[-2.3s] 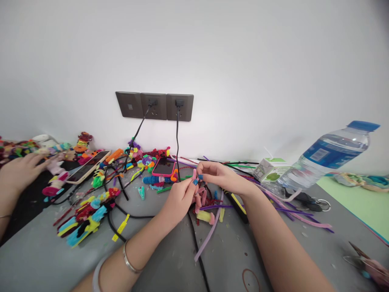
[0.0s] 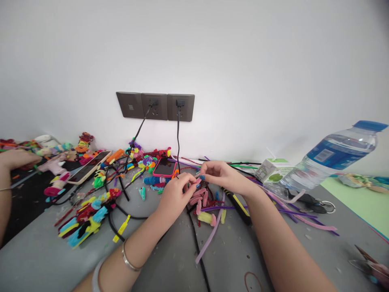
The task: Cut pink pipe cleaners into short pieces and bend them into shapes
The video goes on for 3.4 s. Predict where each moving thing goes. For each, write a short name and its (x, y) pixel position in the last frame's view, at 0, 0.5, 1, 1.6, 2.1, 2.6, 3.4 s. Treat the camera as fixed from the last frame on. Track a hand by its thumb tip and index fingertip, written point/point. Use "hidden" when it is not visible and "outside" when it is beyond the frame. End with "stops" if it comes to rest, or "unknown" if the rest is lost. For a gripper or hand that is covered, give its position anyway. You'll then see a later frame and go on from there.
short pink pipe cleaner piece: (198, 180) (197, 179) (197, 180) (215, 210) (214, 204) (208, 197) (207, 192)
black and yellow pliers: (235, 200) (235, 200) (235, 200) (235, 200) (237, 194) (237, 194) (262, 200)
left hand: (195, 185)/(197, 187) (193, 185)/(195, 190) (195, 185)/(196, 189) (213, 208)/(217, 211) (209, 203)/(214, 206) (203, 198)/(209, 200) (200, 192)/(204, 198)
right hand: (198, 177)/(203, 180) (198, 181)/(203, 182) (199, 181)/(202, 182) (224, 162)/(219, 161) (216, 177)/(219, 166) (219, 177)/(222, 169) (230, 172)/(230, 172)

